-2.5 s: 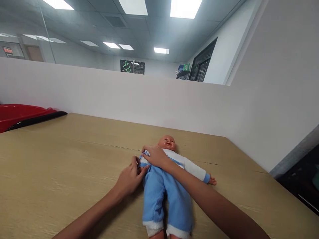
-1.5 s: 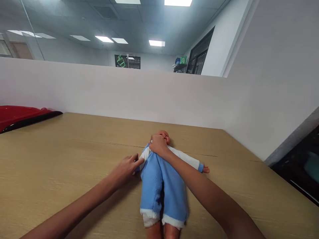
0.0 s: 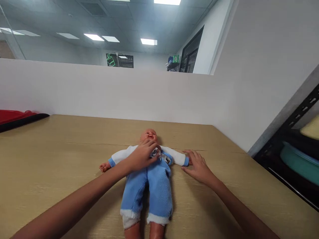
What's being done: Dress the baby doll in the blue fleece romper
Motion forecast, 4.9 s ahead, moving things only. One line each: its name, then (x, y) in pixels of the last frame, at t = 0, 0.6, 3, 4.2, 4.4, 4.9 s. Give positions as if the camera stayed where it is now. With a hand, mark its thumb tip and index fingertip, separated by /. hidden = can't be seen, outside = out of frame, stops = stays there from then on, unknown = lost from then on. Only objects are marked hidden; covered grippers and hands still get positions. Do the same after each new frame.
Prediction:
left hand: (158, 156)/(159, 152) (165, 157)/(166, 156) (156, 144)/(155, 142) (135, 158)/(132, 164) (135, 158)/(133, 162) (137, 161)/(135, 162)
right hand: (183, 167)/(182, 154) (170, 157)/(173, 152) (180, 163)/(169, 152) (168, 156)/(168, 158) (169, 155)/(169, 157) (165, 161)/(164, 158)

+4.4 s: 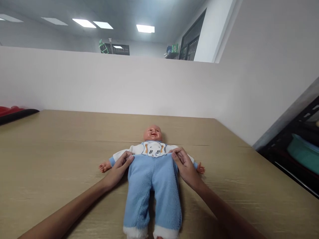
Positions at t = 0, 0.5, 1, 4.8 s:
blue fleece romper: (153, 178) (153, 178) (151, 179) (134, 168)
right hand: (172, 153)/(172, 155) (168, 160)/(166, 155) (176, 156)/(177, 151) (160, 167)/(162, 161)

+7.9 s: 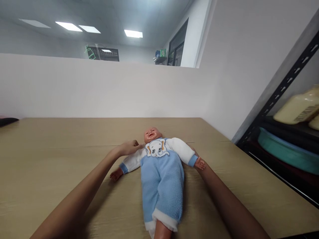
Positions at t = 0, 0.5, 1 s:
baby doll: (159, 163) (162, 165) (160, 172)
blue fleece romper: (161, 176) (166, 179) (164, 187)
left hand: (145, 145)/(139, 150) (150, 148)/(147, 152) (142, 163)/(142, 155)

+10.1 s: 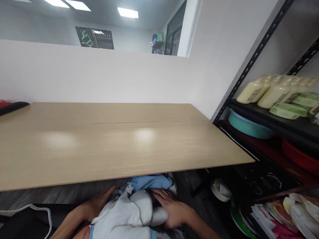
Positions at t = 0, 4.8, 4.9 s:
baby doll: (122, 216) (144, 133) (144, 135)
left hand: (109, 217)/(120, 186) (141, 107)/(146, 113) (140, 107)/(143, 112)
right hand: (163, 227)/(150, 198) (154, 154)/(159, 141) (162, 159)/(164, 150)

